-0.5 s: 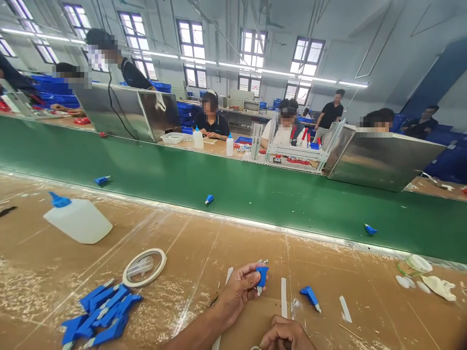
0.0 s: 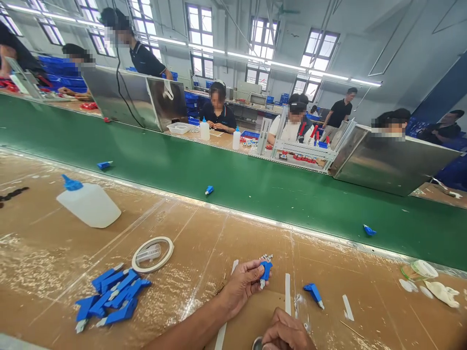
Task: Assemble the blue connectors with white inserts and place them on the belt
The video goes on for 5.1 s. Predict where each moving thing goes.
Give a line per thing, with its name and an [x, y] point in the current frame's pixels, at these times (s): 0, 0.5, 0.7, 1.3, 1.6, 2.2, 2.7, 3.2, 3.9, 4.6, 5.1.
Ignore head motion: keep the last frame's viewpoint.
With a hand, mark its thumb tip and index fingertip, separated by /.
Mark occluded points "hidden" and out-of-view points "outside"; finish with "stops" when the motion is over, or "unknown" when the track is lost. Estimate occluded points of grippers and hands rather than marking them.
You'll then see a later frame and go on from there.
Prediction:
blue connector with white tip: [266, 271] [271, 284] [271, 286] [270, 285] [270, 286] [253, 256] [253, 253] [256, 257] [264, 273] stops
thin wooden stick: hidden [285, 298] [282, 291] [279, 289] [281, 291] hidden hidden hidden hidden hidden hidden
left hand: [265, 268]/[270, 266] [272, 276]/[275, 285] [272, 278]/[276, 288] [272, 279]/[278, 286] [271, 278]/[276, 285] [254, 251]/[256, 256] [252, 248]/[254, 255] [255, 251]/[259, 259] [263, 267]/[267, 266] [265, 274]/[266, 264] [264, 275]/[264, 264]

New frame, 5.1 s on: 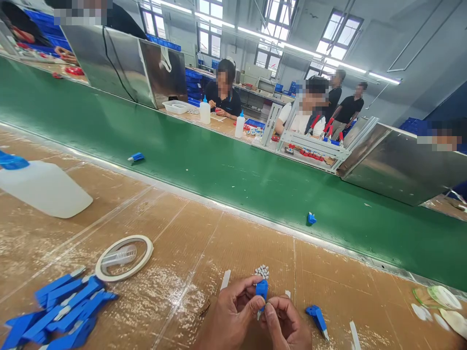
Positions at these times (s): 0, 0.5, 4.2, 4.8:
blue connector with white tip: [261, 292] [262, 292] [173, 182] [173, 182]
blue connector with white tip: [311, 219] [311, 219] [260, 327] [262, 332]
left hand: [262, 298]/[263, 281] [262, 297]/[263, 282] [265, 304]/[255, 313] [266, 308]/[254, 324]

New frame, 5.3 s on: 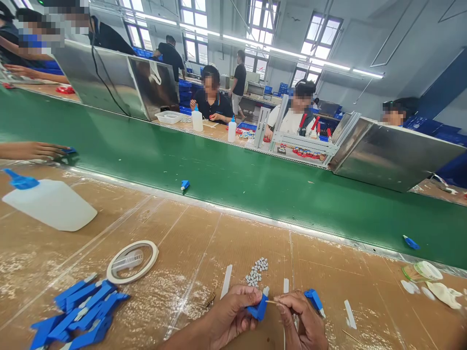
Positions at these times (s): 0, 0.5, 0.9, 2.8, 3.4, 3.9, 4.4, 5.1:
blue connector with white tip: [259, 307] [235, 271] [231, 270] [252, 283] [252, 282] [254, 286] [247, 294] [233, 195]
left hand: [265, 293]/[256, 307] [244, 261]/[239, 271] [248, 262]/[243, 273] [259, 288]/[260, 295] [260, 290]/[256, 297] [260, 290]/[257, 297] [259, 296]/[256, 300] [235, 192]/[232, 196]
right hand: [283, 302]/[277, 304] [274, 327]/[267, 322] [269, 265]/[262, 271] unknown

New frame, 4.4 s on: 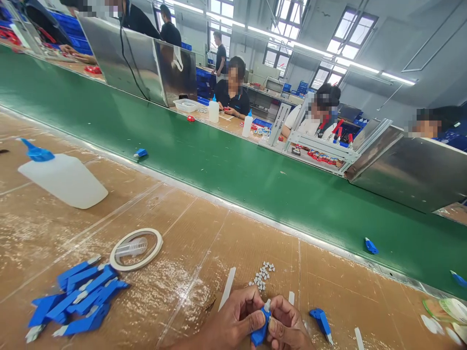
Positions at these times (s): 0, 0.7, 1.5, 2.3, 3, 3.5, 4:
blue connector with white tip: [261, 326] [241, 194] [153, 156] stops
blue connector with white tip: [371, 246] [371, 246] [331, 260] [274, 290] [268, 283] [269, 296] [277, 329]
left hand: [266, 314]/[259, 315] [247, 191]/[243, 194] [296, 286]/[299, 272] [274, 282]/[272, 287] [269, 278]/[268, 282] [272, 284]/[273, 292] [281, 312]/[281, 323]
right hand: [267, 322]/[269, 313] [326, 301]/[320, 304] [330, 254]/[318, 256] outside outside outside unknown

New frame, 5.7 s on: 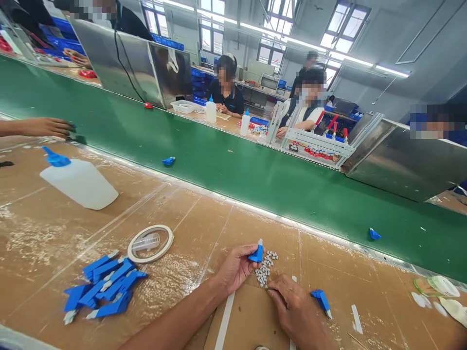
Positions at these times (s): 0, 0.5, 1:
blue connector with white tip: [257, 254] [262, 259] [275, 285]
left hand: [259, 246]/[260, 248] [264, 249]/[267, 255] [280, 273]/[278, 288]
right hand: [273, 288]/[265, 290] [281, 292]/[264, 286] [293, 285]/[287, 292]

